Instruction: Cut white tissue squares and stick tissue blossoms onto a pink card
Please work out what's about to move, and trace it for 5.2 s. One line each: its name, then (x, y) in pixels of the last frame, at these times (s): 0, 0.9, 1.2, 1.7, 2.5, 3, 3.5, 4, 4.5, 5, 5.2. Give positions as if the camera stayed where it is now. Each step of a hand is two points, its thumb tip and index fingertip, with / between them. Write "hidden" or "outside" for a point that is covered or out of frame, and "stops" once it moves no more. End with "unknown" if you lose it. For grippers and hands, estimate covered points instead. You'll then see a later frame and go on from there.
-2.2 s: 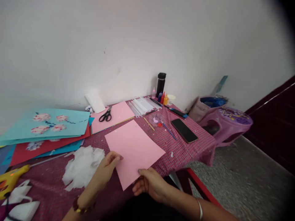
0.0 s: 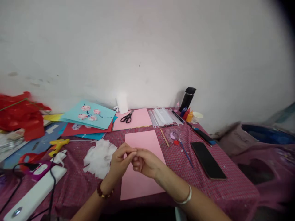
blue paintbrush: (185, 152) (185, 152) (185, 152) (185, 152) (189, 142) (186, 145) (186, 149) stops
small white paper scrap: (183, 182) (183, 182) (183, 182) (183, 182) (183, 182) (183, 182) (182, 181) (144, 157) (143, 155) (146, 155) (146, 155)
left hand: (134, 153)/(136, 154) (127, 161)/(131, 157) (130, 166)/(140, 166) (140, 164)/(141, 166) (140, 164)/(139, 166) (139, 164)/(139, 166) (140, 163)/(140, 164) (142, 153)/(144, 158) (142, 151)/(144, 155) (144, 152)/(145, 155) (146, 153)/(147, 155)
right hand: (132, 154)/(134, 155) (132, 162)/(128, 157) (141, 168)/(136, 164) (161, 167)/(154, 163) (189, 146)/(189, 142) (187, 149)/(186, 148) (183, 181)/(183, 183) (146, 157)/(146, 159) (145, 154)/(144, 155) (144, 153)/(145, 154) (145, 153)/(147, 155)

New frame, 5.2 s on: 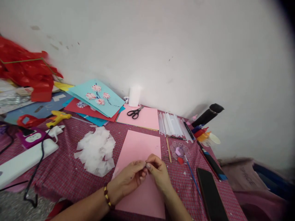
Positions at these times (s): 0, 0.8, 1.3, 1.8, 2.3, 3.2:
left hand: (147, 164)/(147, 166) (84, 116)/(85, 118) (85, 117)/(85, 119) (89, 116)/(88, 117) (87, 118)/(85, 117) (89, 118)/(89, 119)
right hand: (146, 164)/(147, 165) (144, 160)/(143, 161) stops

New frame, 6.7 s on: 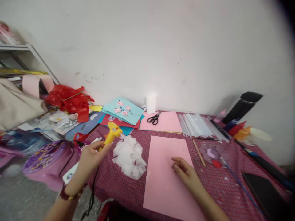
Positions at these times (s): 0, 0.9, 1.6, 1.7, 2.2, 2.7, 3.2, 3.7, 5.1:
yellow hot glue gun: (112, 131) (146, 147) (165, 167) (169, 169) (166, 164) stops
left hand: (115, 148)/(111, 151) (142, 164)/(141, 158) (161, 181)/(158, 186) (162, 180)/(160, 185) (158, 174)/(157, 176) (162, 173)/(157, 176) stops
right hand: (174, 165)/(171, 160) (169, 175)/(165, 177) (182, 206)/(175, 198) (180, 199)/(176, 203) (175, 183)/(176, 198) (176, 183)/(178, 196) (175, 182)/(177, 193) (174, 178)/(175, 189) (173, 179)/(175, 192)

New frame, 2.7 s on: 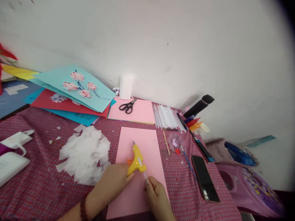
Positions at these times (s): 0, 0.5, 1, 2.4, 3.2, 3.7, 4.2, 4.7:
yellow hot glue gun: (137, 160) (138, 160) (138, 160) (138, 160) (137, 158) (145, 151) (143, 142) (140, 142)
left hand: (132, 171)/(126, 173) (132, 171)/(125, 174) (132, 171)/(125, 175) (132, 170)/(125, 173) (131, 166)/(125, 173) (140, 176)/(139, 173) (124, 154)/(125, 154) (123, 153)/(125, 154)
right hand: (146, 180)/(147, 191) (146, 178)/(146, 189) (145, 175)/(145, 186) (144, 175)/(144, 188) (148, 178)/(138, 181) (141, 155)/(138, 152) (143, 147)/(141, 149) (139, 148)/(139, 150)

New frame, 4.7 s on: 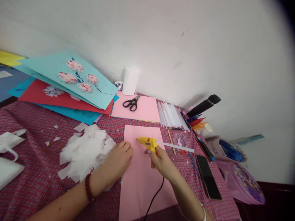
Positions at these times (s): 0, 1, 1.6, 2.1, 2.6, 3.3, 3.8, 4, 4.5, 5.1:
yellow hot glue gun: (148, 144) (159, 146) (167, 149) (135, 161) (85, 142) (24, 119) stops
white tissue square: hidden hidden hidden hidden hidden hidden (87, 120) (71, 112) (133, 147) (139, 149)
left hand: (130, 155)/(132, 155) (130, 155)/(133, 154) (135, 156)/(138, 156) (133, 187)/(133, 184) unknown
right hand: (148, 150)/(147, 152) (161, 148)/(156, 151) (169, 154)/(162, 149) (138, 182)/(129, 166) (142, 164)/(137, 160) (141, 162)/(136, 160) (139, 161)/(135, 160) (138, 163)/(133, 161) (190, 164)/(185, 160) (178, 157)/(175, 150)

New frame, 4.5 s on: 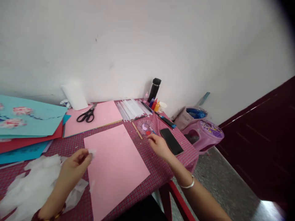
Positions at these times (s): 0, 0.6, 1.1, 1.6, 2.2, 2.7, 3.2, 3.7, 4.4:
white tissue square: (92, 153) (100, 153) (77, 148) (92, 135) (80, 140) (104, 135) (109, 131) (105, 138) (104, 136)
wooden stick: (137, 131) (136, 132) (139, 132) (122, 122) (115, 130) (117, 133) (117, 133) (117, 133) (117, 126)
left hand: (93, 154)/(92, 154) (95, 159)/(97, 154) (74, 152)/(75, 152) (93, 132)/(92, 137) (84, 134)/(82, 140) (103, 133)/(103, 134) (99, 136)/(107, 131) (100, 137)/(101, 140) (100, 136)/(99, 139)
right hand: (148, 140)/(145, 140) (143, 140)/(140, 136) (143, 143)/(137, 134) (121, 121)/(118, 123) (112, 128)/(112, 132) (109, 129)/(109, 131) (108, 130)/(111, 131) (112, 127)/(112, 129) (115, 121)/(115, 124)

